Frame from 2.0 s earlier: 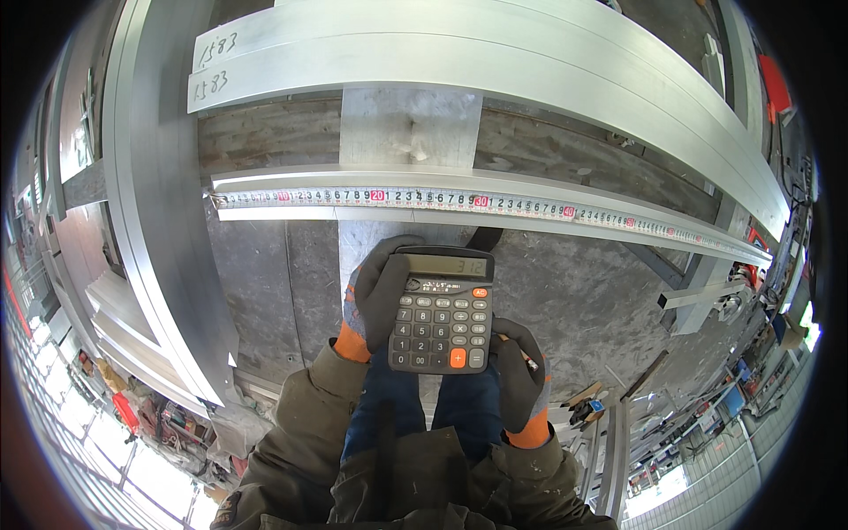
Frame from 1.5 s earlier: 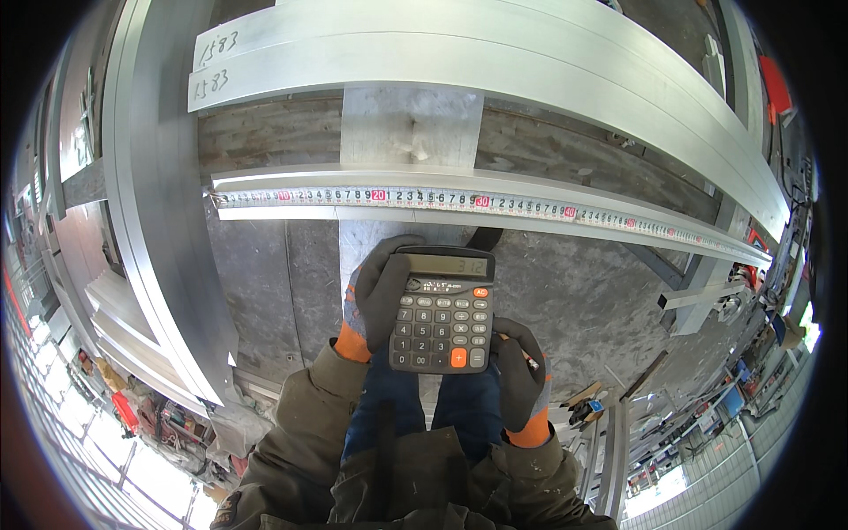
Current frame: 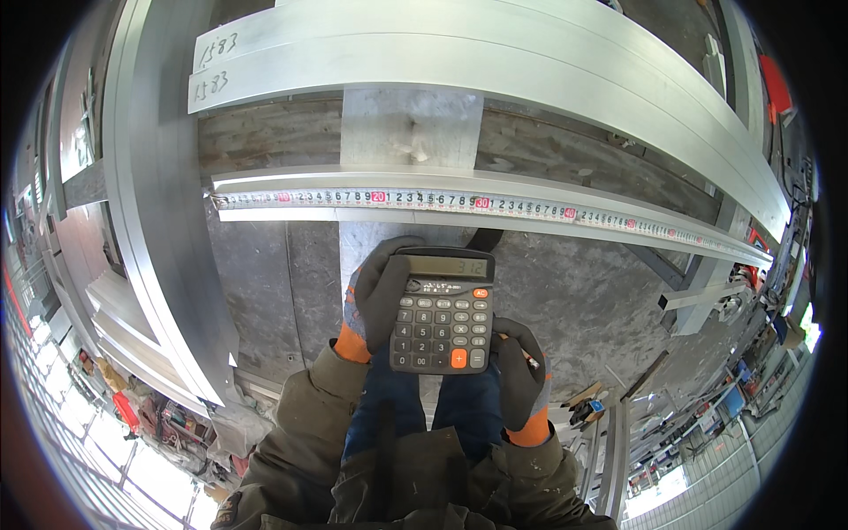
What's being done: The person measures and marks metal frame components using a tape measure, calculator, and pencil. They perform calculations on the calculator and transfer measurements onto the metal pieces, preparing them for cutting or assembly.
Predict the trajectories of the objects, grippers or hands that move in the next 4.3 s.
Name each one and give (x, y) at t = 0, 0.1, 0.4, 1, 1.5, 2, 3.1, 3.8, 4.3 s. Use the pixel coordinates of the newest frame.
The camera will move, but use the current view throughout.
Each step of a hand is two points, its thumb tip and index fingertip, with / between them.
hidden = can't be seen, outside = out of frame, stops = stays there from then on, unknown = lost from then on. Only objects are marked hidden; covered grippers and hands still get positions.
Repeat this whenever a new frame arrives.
black desktop calculator: (441, 310) (442, 311) (452, 322) (460, 319) (459, 319) (459, 319) (484, 330) (524, 333) (526, 331)
wooden pencil: (521, 352) (522, 353) (569, 339) (533, 266) (522, 262) (520, 266) (544, 365) (586, 362) (615, 321)
left hand: (403, 260)/(419, 246) (403, 260)/(419, 245) (421, 275)/(431, 238) (444, 275)/(444, 212) (440, 276)/(444, 215) (445, 275)/(446, 212) (446, 282)/(460, 259) (480, 290)/(494, 269) (511, 284)/(518, 239)
right hand: (505, 341)/(493, 323) (505, 341)/(492, 324) (553, 321)/(540, 305) (521, 255)/(524, 235) (505, 248)/(515, 229) (505, 249)/(512, 230) (522, 362)/(520, 341) (568, 357)/(562, 339) (611, 314)/(599, 295)

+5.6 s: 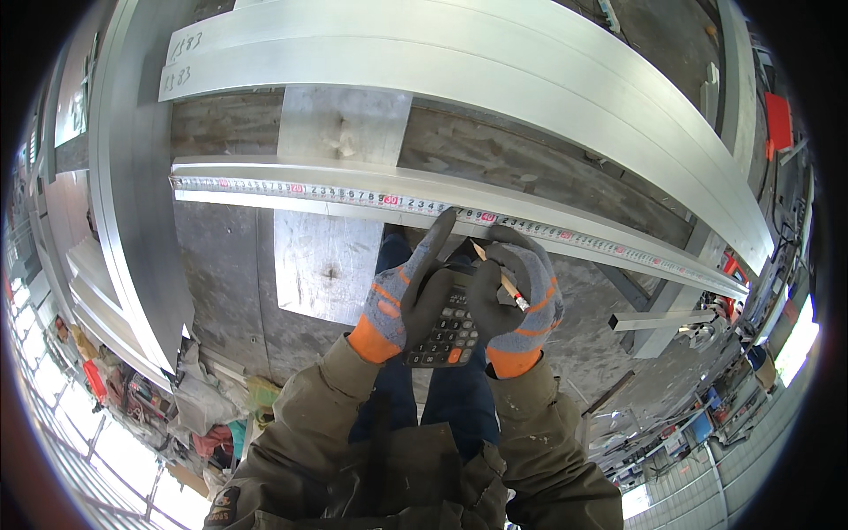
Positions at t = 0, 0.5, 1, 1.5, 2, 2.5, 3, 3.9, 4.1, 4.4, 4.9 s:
black desktop calculator: (448, 321) (446, 319) (463, 323) (464, 323) (468, 321) (469, 321) (476, 330) (482, 349) (495, 373) (490, 431) (484, 451)
wooden pencil: (500, 276) (507, 284) (537, 358) (522, 371) (550, 373) (557, 370) (558, 371) (566, 377) (577, 383) (584, 399) (598, 382)
left hand: (447, 279)/(444, 221) (446, 276)/(446, 217) (432, 274)/(432, 213) (429, 267)/(430, 207) (431, 267)/(429, 203) (430, 267)/(430, 206) (445, 275)/(461, 251) (451, 292)/(467, 268) (459, 317)/(476, 290) (449, 393)/(466, 361) (432, 433)/(450, 401)
right hand: (483, 262)/(491, 242) (484, 274)/(493, 251) (520, 347)/(518, 333) (496, 364)/(505, 347) (536, 360)/(529, 349) (550, 358)/(540, 349) (550, 359)/(541, 349) (556, 362)/(549, 351) (568, 367)/(559, 359) (580, 385)/(570, 379) (593, 371)/(586, 365)

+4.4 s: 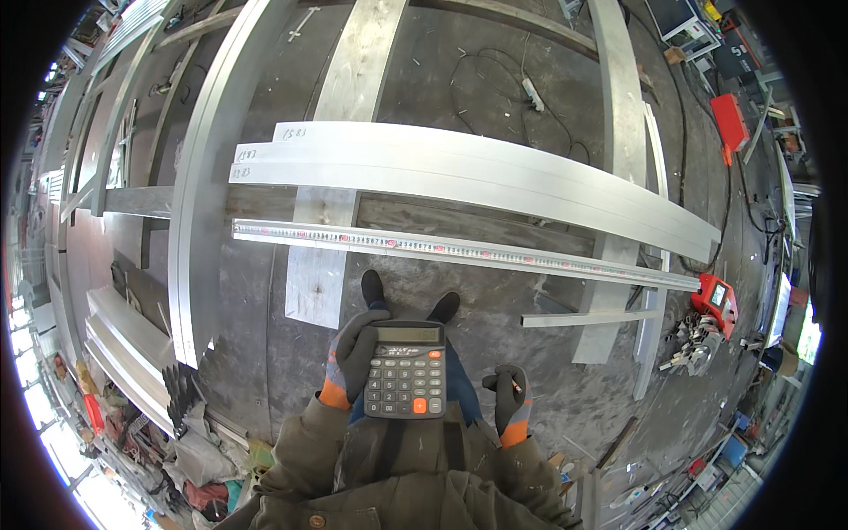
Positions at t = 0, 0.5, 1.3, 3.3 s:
black desktop calculator: (405, 370) (403, 385) (388, 365) (368, 386)
wooden pencil: (514, 386) (535, 380) (508, 385) hidden
left hand: (371, 330)/(383, 317) (359, 349)/(371, 331) (344, 322)/(360, 305) (315, 373)/(315, 354)
right hand: (505, 372)/(497, 370) (525, 368)/(520, 366) (498, 375)/(494, 373) (552, 233)/(550, 235)

